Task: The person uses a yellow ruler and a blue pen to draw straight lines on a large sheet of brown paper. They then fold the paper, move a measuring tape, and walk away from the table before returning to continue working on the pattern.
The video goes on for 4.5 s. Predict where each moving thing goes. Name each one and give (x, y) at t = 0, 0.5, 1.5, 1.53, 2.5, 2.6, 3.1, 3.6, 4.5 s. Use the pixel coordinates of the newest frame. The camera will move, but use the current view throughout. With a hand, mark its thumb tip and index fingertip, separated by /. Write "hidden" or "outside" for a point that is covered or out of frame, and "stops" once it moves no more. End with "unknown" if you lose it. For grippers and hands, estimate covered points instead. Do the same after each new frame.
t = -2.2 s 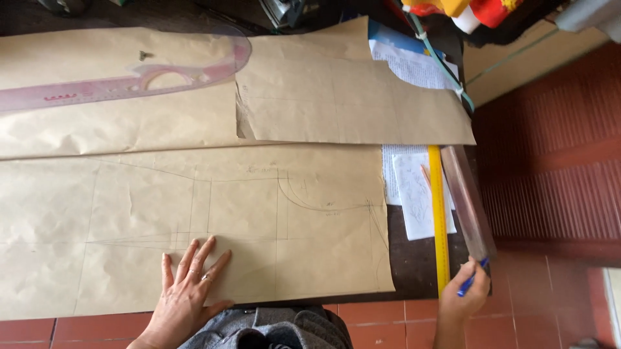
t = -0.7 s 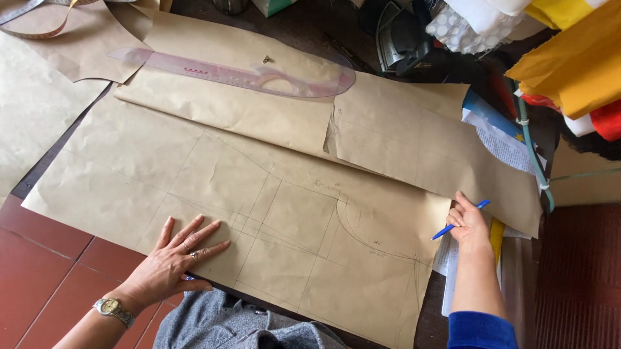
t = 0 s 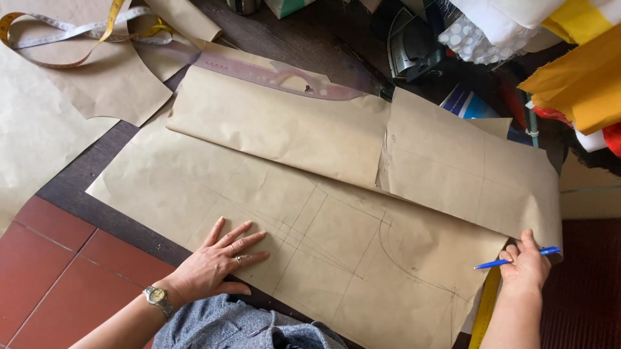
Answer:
blue pen: (517, 258) (456, 249) (388, 134) (390, 135) (389, 170) (388, 173) (338, 201) (390, 227) (395, 230)
folded brown paper with drawn pattern: (306, 199) (301, 206) (295, 184) (296, 184) (297, 182) (298, 184) (296, 189) stops
short brown paper pattern piece: (471, 170) (452, 142) stops
left hand: (253, 294)/(269, 253) (252, 279)/(263, 260) (265, 249)/(268, 239) (272, 239)/(276, 225) (308, 214)/(326, 189) (307, 213)/(326, 189) (303, 217)/(323, 192) (253, 180)/(269, 152) (218, 159)/(228, 128)
right hand: (524, 228)/(526, 243) (443, 223)/(436, 212) (378, 132)/(378, 107) (378, 132)/(378, 107) (420, 151)/(381, 145) (419, 158)/(376, 151) (329, 207)/(328, 188) (376, 225)/(386, 215) (381, 229)/(391, 219)

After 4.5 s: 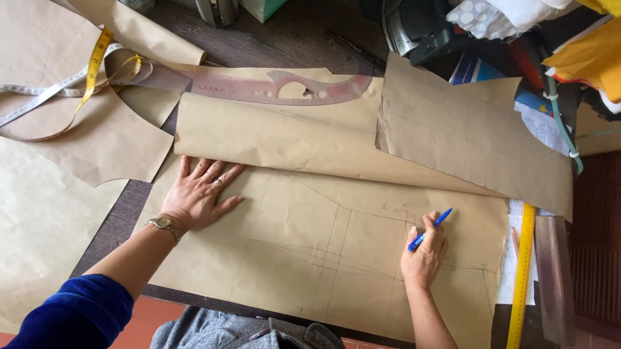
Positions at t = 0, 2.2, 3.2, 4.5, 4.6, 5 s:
blue pen: (430, 230) (331, 234) (241, 253) (303, 78) (301, 76) (297, 65)
yellow and white measuring tape: (82, 82) (122, 43) (167, 141) (276, 59) stops
left hand: (241, 198)/(242, 163) outside (180, 231)/(181, 233) (128, 279)/(129, 262) (117, 280)/(121, 265) (93, 295)/(98, 278)
right hand: (415, 231)/(424, 219) (319, 238)/(321, 228) (214, 255)/(208, 245) (306, 102)/(295, 93) (308, 100)/(294, 91) (298, 92)/(291, 86)

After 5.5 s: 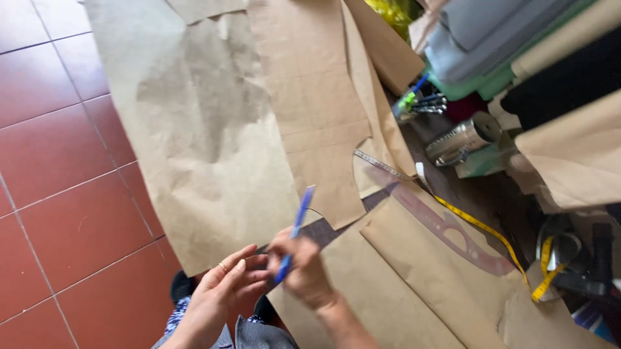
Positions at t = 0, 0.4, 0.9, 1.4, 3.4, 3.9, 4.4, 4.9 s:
blue pen: (295, 234) (32, 216) outside outside hidden hidden hidden hidden
left hand: (240, 263)/(253, 249) (33, 243)/(59, 232) outside outside outside outside outside outside
right hand: (273, 252)/(272, 252) (9, 245)/outside outside outside unknown

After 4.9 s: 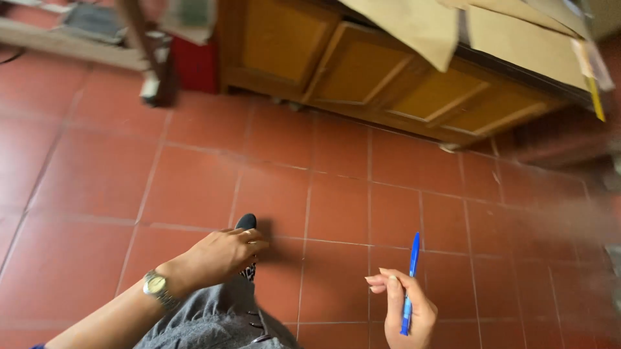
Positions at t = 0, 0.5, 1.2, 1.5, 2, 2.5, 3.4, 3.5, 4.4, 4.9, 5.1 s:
blue pen: (410, 283) (506, 216) (599, 54) (581, 26) outside outside outside outside outside outside outside
left hand: (255, 256)/(266, 245) (379, 137)/(383, 140) (499, 69)/(486, 72) (471, 39)/(476, 34) (456, 34)/(466, 19) outside outside outside outside outside outside
right hand: (394, 279)/(382, 273) (492, 207)/(479, 206) (586, 53)/(575, 56) (568, 26)/(557, 29) (525, 2)/outside outside outside outside outside outside outside

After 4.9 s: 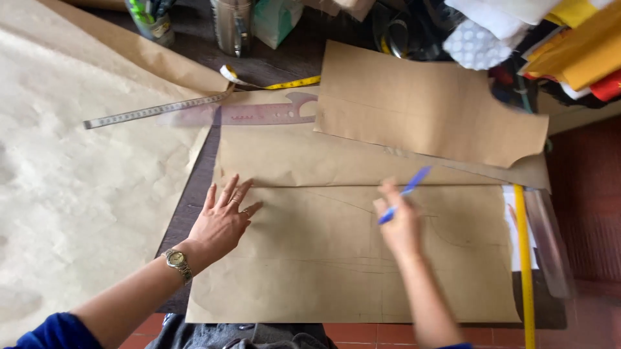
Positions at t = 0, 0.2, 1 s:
blue pen: (405, 195) (344, 197) (222, 81)
left hand: (247, 223)/(258, 207) (238, 196)/(244, 169) (171, 248)/(169, 223)
right hand: (379, 202)/(383, 190) (324, 207)/(322, 191) (215, 115)/(205, 88)

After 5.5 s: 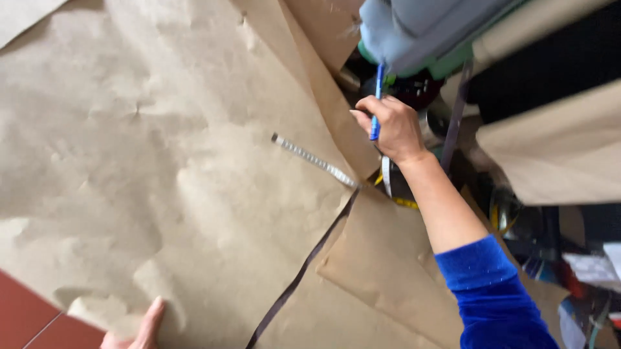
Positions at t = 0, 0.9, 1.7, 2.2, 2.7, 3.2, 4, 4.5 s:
blue pen: (377, 101) (378, 249) (334, 307) (356, 287) (415, 318) outside outside outside
pink curved ruler: (456, 121) (456, 121) (456, 121) (456, 121) (456, 121) (393, 206) hidden hidden
large blank brown paper sheet: (165, 174) (154, 177) (166, 168) (164, 169) (219, 161) stops
left hand: (163, 300)/(153, 323) (131, 321)/(107, 345) (127, 303)/(115, 307) outside outside (334, 194)/(353, 170) unknown
right hand: (356, 113)/(362, 109) (361, 259)/(361, 249) (305, 320)/(318, 311) (336, 298)/(340, 294) (403, 320)/(404, 316) outside outside outside

